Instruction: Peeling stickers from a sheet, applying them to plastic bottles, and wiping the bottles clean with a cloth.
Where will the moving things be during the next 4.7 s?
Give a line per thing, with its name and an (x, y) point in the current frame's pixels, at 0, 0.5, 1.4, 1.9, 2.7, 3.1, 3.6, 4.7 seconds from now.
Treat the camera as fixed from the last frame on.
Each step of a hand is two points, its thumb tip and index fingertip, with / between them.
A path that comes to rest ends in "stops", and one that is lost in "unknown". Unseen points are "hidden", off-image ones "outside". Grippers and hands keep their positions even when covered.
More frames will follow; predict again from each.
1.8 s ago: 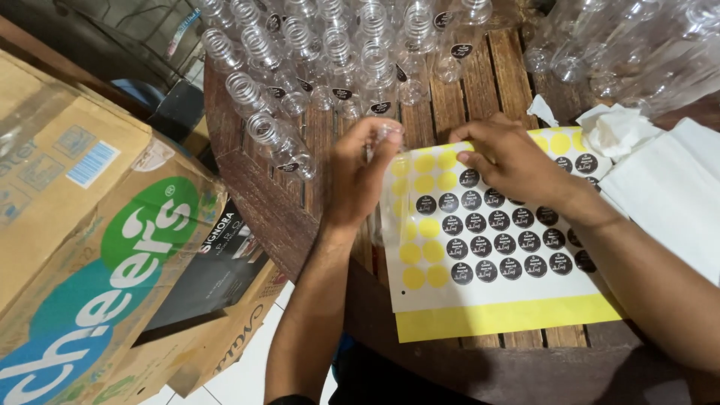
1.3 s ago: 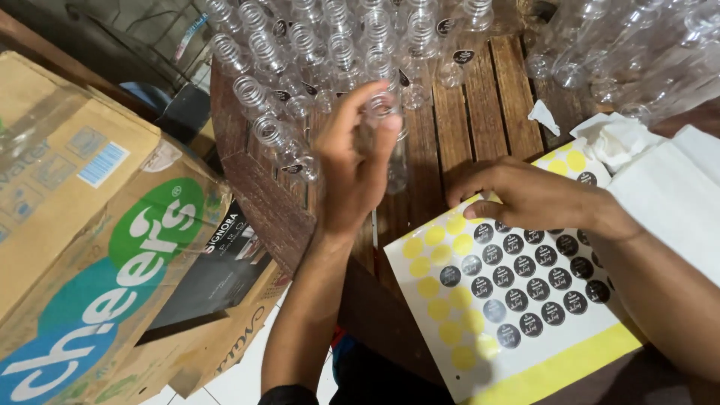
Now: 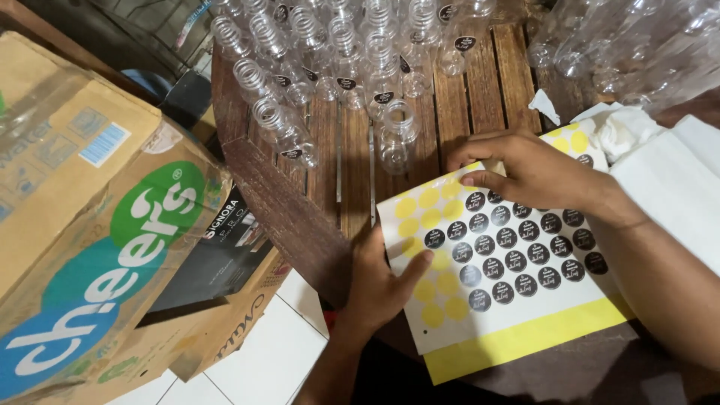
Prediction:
yellow and white sticker sheet: (506, 250) (512, 245) (517, 248) (523, 248) (524, 249) (522, 248) (520, 243) (512, 241)
left hand: (429, 253)/(409, 228) (423, 243)/(414, 222) (441, 262)/(410, 232) (456, 265)/(408, 233) (453, 268)/(407, 239) (446, 266)/(402, 240) (444, 265)/(403, 238) (440, 258)/(395, 226)
right hand: (462, 188)/(449, 178) (443, 246)/(445, 232) (447, 261)/(461, 254) (447, 260)/(460, 256) (455, 254)/(462, 257) (451, 255)/(473, 261) (453, 245)/(470, 254) (446, 232)/(465, 244)

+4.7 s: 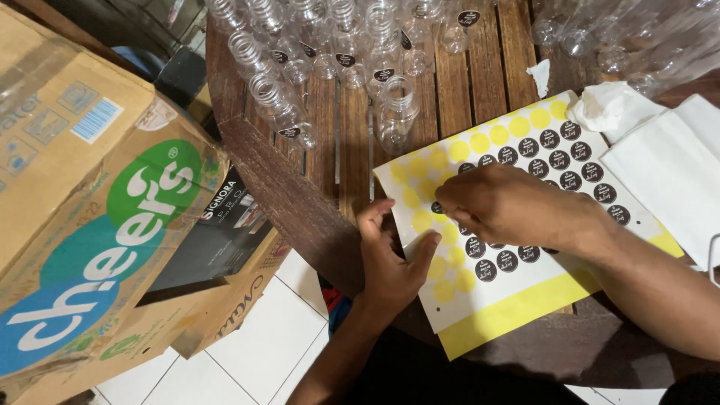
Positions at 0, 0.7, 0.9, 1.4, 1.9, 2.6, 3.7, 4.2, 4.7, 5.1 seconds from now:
round black sticker: (438, 208) (439, 201) (437, 205) (432, 214) (427, 225) (425, 224) (421, 223) (419, 223) (423, 221) (423, 206)
left hand: (439, 237)/(394, 205) (435, 231)/(388, 196) (431, 230)/(394, 198) (433, 234)/(425, 234) (431, 235)/(423, 232) (417, 226)/(426, 229) (417, 222)/(422, 222) (416, 226)/(419, 227) (425, 228)/(426, 219) (431, 226)/(426, 203)
right hand: (446, 211)/(465, 223) (454, 202)/(471, 220) (451, 204)/(467, 219) (439, 217)/(450, 229) (431, 235)/(460, 238) (426, 221)/(448, 225) (424, 223)/(454, 235) (425, 226)/(423, 213) (437, 223)/(432, 222) (436, 208)/(429, 208)

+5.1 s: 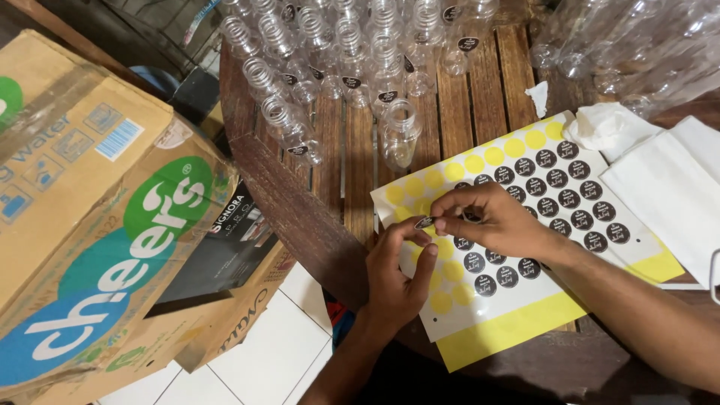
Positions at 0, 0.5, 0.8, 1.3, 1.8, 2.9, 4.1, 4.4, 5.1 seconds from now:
clear plastic bottle: (399, 136) (399, 136) (399, 136) (399, 136) (417, 128) (416, 151) (422, 150) (421, 146) (426, 150)
round black sticker: (424, 223) (424, 216) (425, 215) (426, 217) (427, 219) (446, 215) (446, 205) (445, 204) (451, 188)
left hand: (431, 243)/(426, 220) (435, 244)/(417, 206) (434, 244)/(409, 204) (401, 171)/(356, 121) (440, 162)/(411, 119) (421, 149)/(420, 124) (415, 152)/(408, 113) (427, 152)/(423, 128) (444, 156)/(428, 133)
right hand: (437, 225)/(429, 224) (437, 219)/(429, 219) (436, 217)/(429, 217) (440, 218)/(428, 218) (437, 219)/(430, 220) (460, 219)/(452, 216) (460, 207)/(449, 203) (457, 206)/(448, 202) (467, 191)/(455, 189)

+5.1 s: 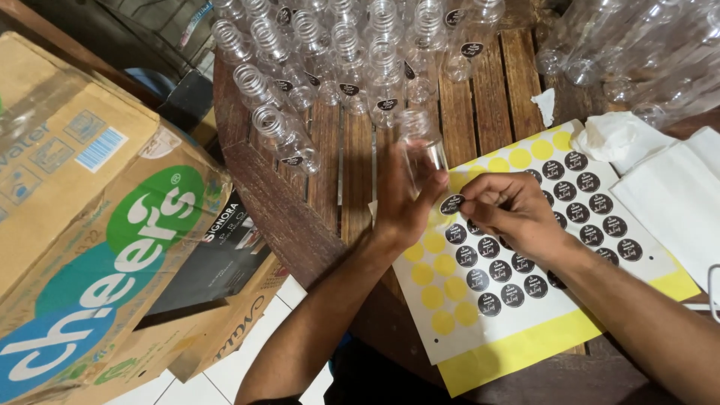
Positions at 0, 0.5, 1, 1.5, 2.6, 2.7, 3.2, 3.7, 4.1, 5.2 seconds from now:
clear plastic bottle: (425, 164) (428, 171) (436, 160) (430, 165) (431, 166) (431, 164) (415, 175) (422, 179) stops
round black sticker: (452, 205) (448, 199) (434, 220) (433, 223) (434, 227) (434, 224) (433, 203) (430, 200) stops
left hand: (445, 172)/(428, 146) (441, 176)/(436, 149) (442, 173)/(425, 133) (297, 164)/(220, 148) (393, 167)/(391, 134) (404, 163)/(425, 143) (391, 178)/(402, 158) (404, 182)/(415, 153) (408, 186)/(422, 154) (410, 190)/(421, 155)
right hand: (469, 209)/(457, 206) (469, 209)/(453, 201) (449, 227)/(444, 227) (443, 227)/(438, 224) (445, 228)/(440, 228) (454, 225)/(445, 223) (446, 210)/(440, 206) stops

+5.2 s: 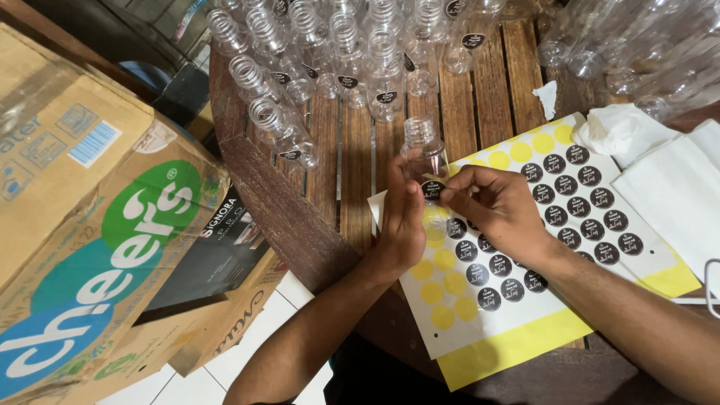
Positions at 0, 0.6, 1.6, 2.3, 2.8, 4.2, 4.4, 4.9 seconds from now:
clear plastic bottle: (428, 173) (427, 173) (426, 174) (420, 172) (422, 166) (426, 163) (430, 156) (440, 147)
round black sticker: (432, 191) (433, 191) (433, 193) (427, 187) (429, 187) (432, 183) (436, 177) (450, 157)
clear plastic bottle with black label: (282, 134) (282, 134) (282, 134) (282, 134) (282, 134) (278, 146) (297, 145) (389, 150)
left hand: (412, 185)/(423, 150) (419, 189)/(422, 153) (431, 191)/(421, 153) (411, 185)/(414, 146) (420, 187)/(404, 139) (317, 165)/(276, 150) (336, 175)/(300, 155) (403, 205)/(375, 160)
right hand: (451, 202)/(442, 200) (447, 202)/(439, 201) (452, 204)/(440, 206) (448, 207)/(440, 190) (422, 224)/(438, 171) (426, 224)/(441, 172) (429, 219)/(443, 169) (448, 203)/(455, 154)

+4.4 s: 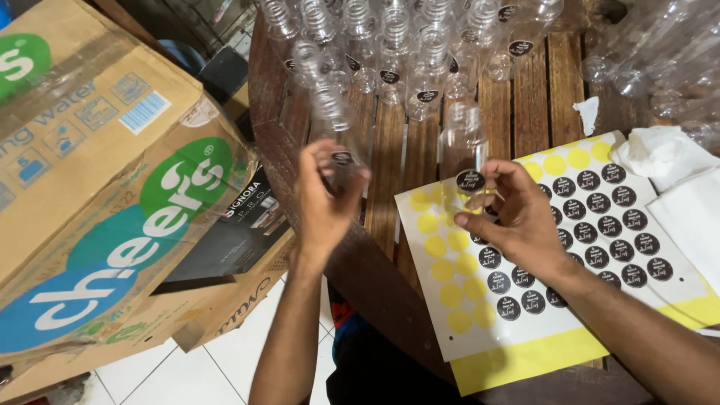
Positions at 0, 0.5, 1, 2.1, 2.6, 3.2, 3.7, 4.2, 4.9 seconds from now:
round black sticker: (470, 181) (486, 163) (483, 166) stops
clear plastic bottle with black label: (338, 135) (426, 150) (424, 153) (425, 154) (425, 157) (425, 156) (424, 156) (362, 150) (288, 124)
left hand: (372, 169)/(336, 145) (434, 206)/(409, 159) (435, 209)/(408, 160) (435, 210)/(411, 160) (436, 216)/(408, 163) (436, 214)/(407, 163) (436, 214)/(406, 162) (395, 190)/(355, 153) (311, 159)/(243, 137)
right hand: (458, 223)/(477, 174) (480, 209)/(491, 160) (482, 211)/(491, 161) (479, 210)/(489, 161) (478, 212)/(487, 162) stops

